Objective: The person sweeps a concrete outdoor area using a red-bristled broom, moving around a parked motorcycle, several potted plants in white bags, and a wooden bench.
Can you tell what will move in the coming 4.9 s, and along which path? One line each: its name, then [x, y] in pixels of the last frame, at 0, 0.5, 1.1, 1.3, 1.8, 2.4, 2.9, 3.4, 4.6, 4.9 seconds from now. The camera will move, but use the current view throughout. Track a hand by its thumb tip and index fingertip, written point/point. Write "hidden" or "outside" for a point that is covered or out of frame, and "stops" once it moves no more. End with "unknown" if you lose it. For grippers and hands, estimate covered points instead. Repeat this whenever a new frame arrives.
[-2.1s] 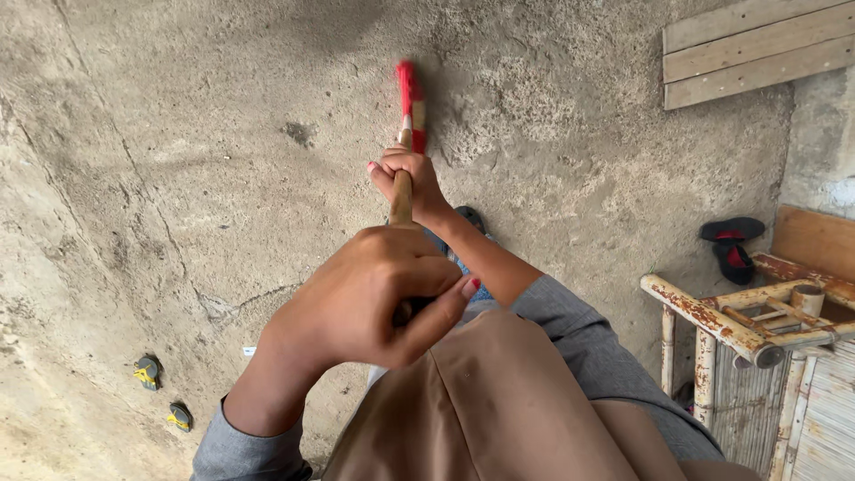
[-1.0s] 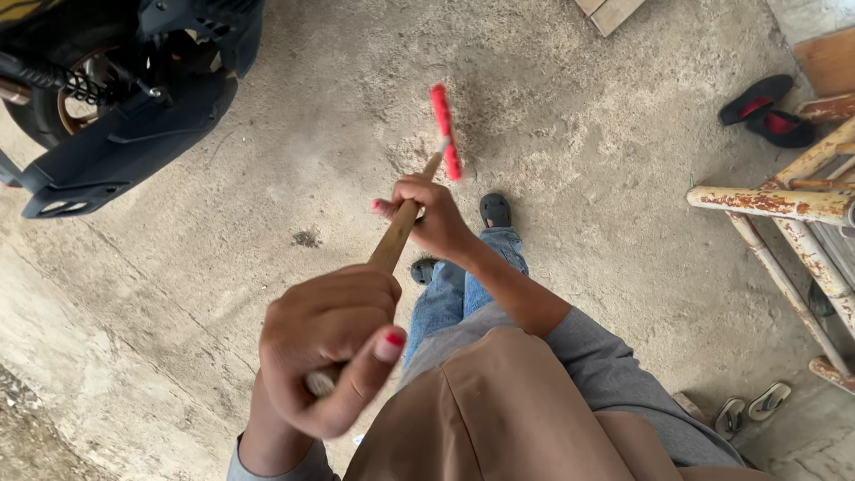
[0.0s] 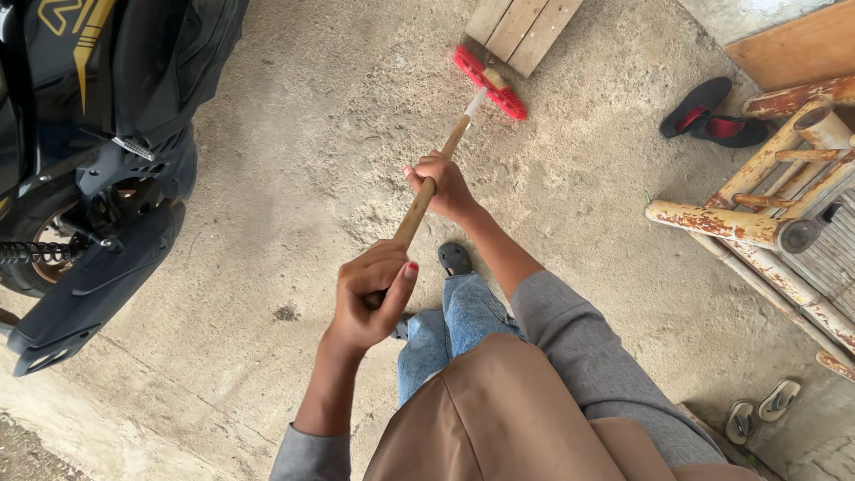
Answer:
red-bristled broom with wooden handle: [449, 147] [483, 123] [413, 111] [450, 109] [407, 151] [410, 205] [421, 188] [383, 74] [331, 186] [251, 253]
left hand: [411, 259]/[394, 293] [431, 238]/[416, 264] [408, 282]/[383, 311] [419, 237]/[384, 267] [391, 370]/[342, 378] [461, 376]/[444, 384] [443, 307]/[420, 339] [380, 215]/[363, 253] [337, 305]/[320, 338] [358, 293]/[343, 330]
right hand: [403, 170]/[425, 185] [439, 142]/[452, 162] [371, 152]/[396, 174] [408, 135]/[425, 157] [359, 188]/[385, 212] [374, 224]/[400, 242] [390, 202]/[406, 225] [355, 116]/[381, 134] [341, 205]/[362, 221] [278, 260]/[301, 267]

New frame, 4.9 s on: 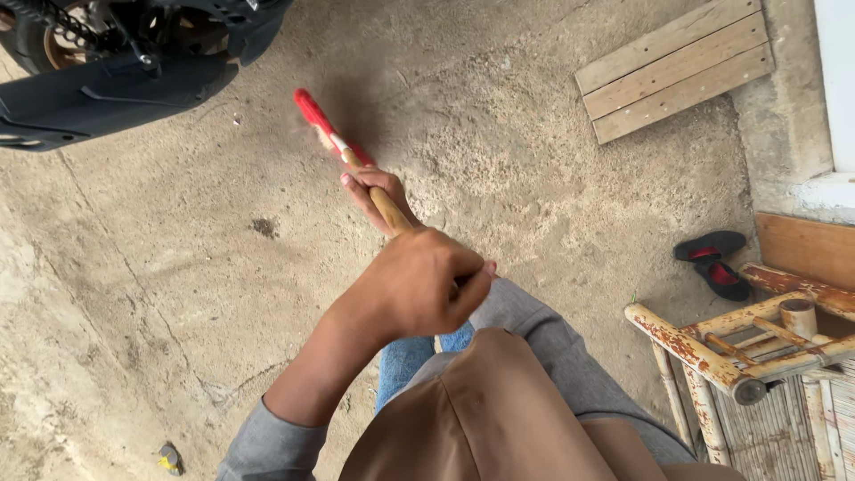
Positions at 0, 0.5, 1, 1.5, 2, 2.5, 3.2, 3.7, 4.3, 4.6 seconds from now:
red-bristled broom with wooden handle: [353, 160] [515, 159] [479, 186] [672, 277] outside outside outside outside outside outside
left hand: [490, 261]/[450, 286] [486, 278]/[444, 299] [520, 345]/[491, 361] outside/[620, 475] outside outside outside outside outside outside
right hand: [342, 176]/[357, 195] [458, 162]/[471, 190] [404, 182]/[426, 208] [574, 212]/[571, 237] [749, 191]/[756, 215] [711, 186]/[713, 203] [714, 194]/[715, 215] [820, 202]/[817, 222] [789, 194]/[782, 213] [785, 161]/[784, 177]

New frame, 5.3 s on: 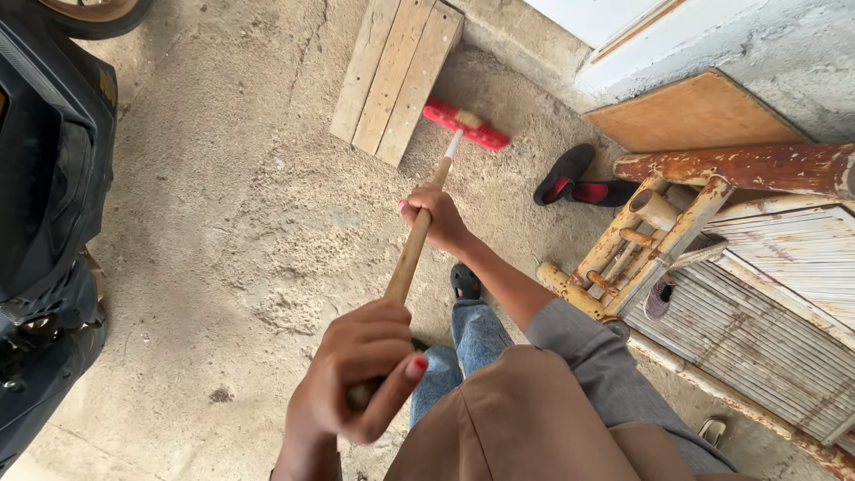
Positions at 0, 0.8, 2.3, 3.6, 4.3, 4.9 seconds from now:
red-bristled broom with wooden handle: [438, 179] [361, 267] [317, 381] [182, 294] [169, 235] [192, 320]
left hand: [419, 363]/[389, 391] [363, 463]/outside outside [111, 323]/[111, 373] [86, 353]/[89, 398] outside
right hand: [405, 209]/[424, 218] [346, 283]/[367, 293] [320, 350]/[337, 361] [204, 285]/[235, 291] [213, 259]/[236, 269] [247, 322]/[279, 311]

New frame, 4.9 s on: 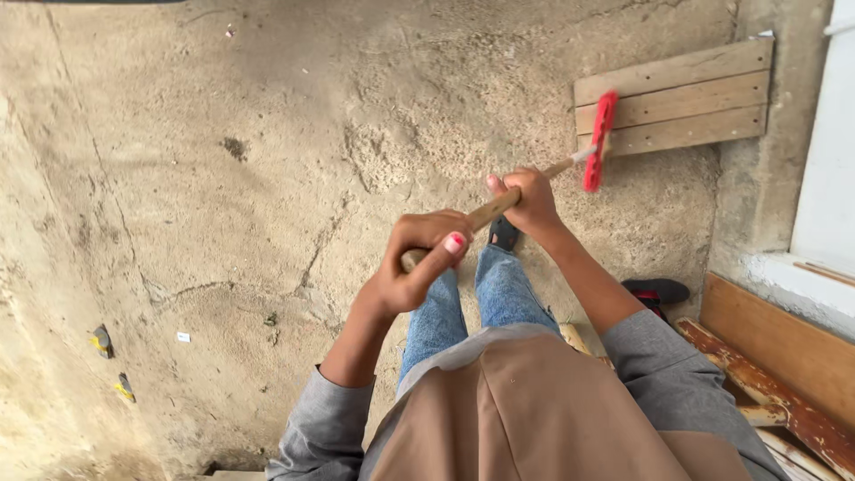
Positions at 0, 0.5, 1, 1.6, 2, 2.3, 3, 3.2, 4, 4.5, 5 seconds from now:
red-bristled broom with wooden handle: [552, 171] [252, 220] [302, 277] [172, 190] [342, 101] [165, 35] outside outside [153, 124] [103, 212] [123, 252]
left hand: [462, 237]/[452, 265] [337, 353]/[309, 365] [230, 349]/[223, 366] [188, 366]/[181, 369] [253, 174]/[246, 199] [181, 79]/[172, 114] [174, 6]/[164, 52] outside/[128, 34] [94, 213]/[92, 246] outside/[16, 390] [63, 368]/[75, 385]
right hand: [477, 181]/[508, 201] [269, 233]/[298, 236] [327, 247]/[350, 260] [234, 197]/[259, 204] [360, 127]/[382, 143] [214, 94]/[245, 105] [303, 48]/[322, 65] [189, 42]/[224, 54] [212, 168]/[230, 169] [191, 225]/[213, 227] [177, 263]/[203, 264]

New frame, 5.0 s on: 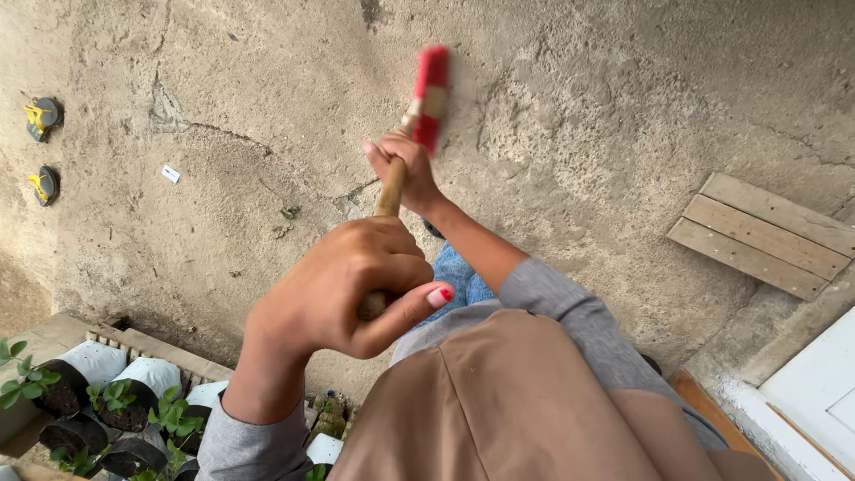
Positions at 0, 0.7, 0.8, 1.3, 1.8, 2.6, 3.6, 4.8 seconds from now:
red-bristled broom with wooden handle: [403, 132] [607, 221] [618, 228] [555, 88] [632, 55] outside outside outside
left hand: [438, 300]/[400, 312] [559, 299]/[518, 296] [577, 302]/[530, 293] [626, 333]/[583, 330] [613, 112]/[559, 134] outside outside outside
right hand: [366, 150]/[392, 168] [543, 211]/[554, 235] [552, 218]/[561, 242] [461, 103]/[475, 135] [532, 82]/[541, 113] outside outside outside

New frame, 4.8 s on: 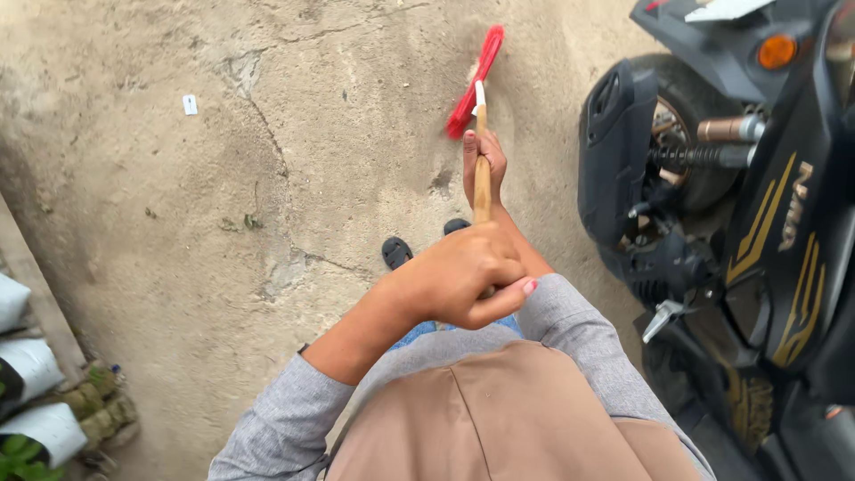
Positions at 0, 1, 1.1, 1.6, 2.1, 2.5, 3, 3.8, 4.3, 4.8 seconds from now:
red-bristled broom with wooden handle: [481, 126] [313, 407] [322, 352] [340, 238] outside [197, 364] outside [22, 465] [17, 317] outside
left hand: [530, 290]/[493, 296] [370, 463]/[373, 480] outside [306, 429]/[339, 419] outside outside outside outside outside outside
right hand: [476, 129]/[477, 152] [351, 406]/[372, 385] [361, 359]/[383, 342] [363, 255]/[385, 241] [259, 480]/[278, 457] [263, 351]/[282, 336] outside/[208, 465] [125, 440]/[153, 421] [128, 312]/[153, 296] [7, 477]/[32, 446]

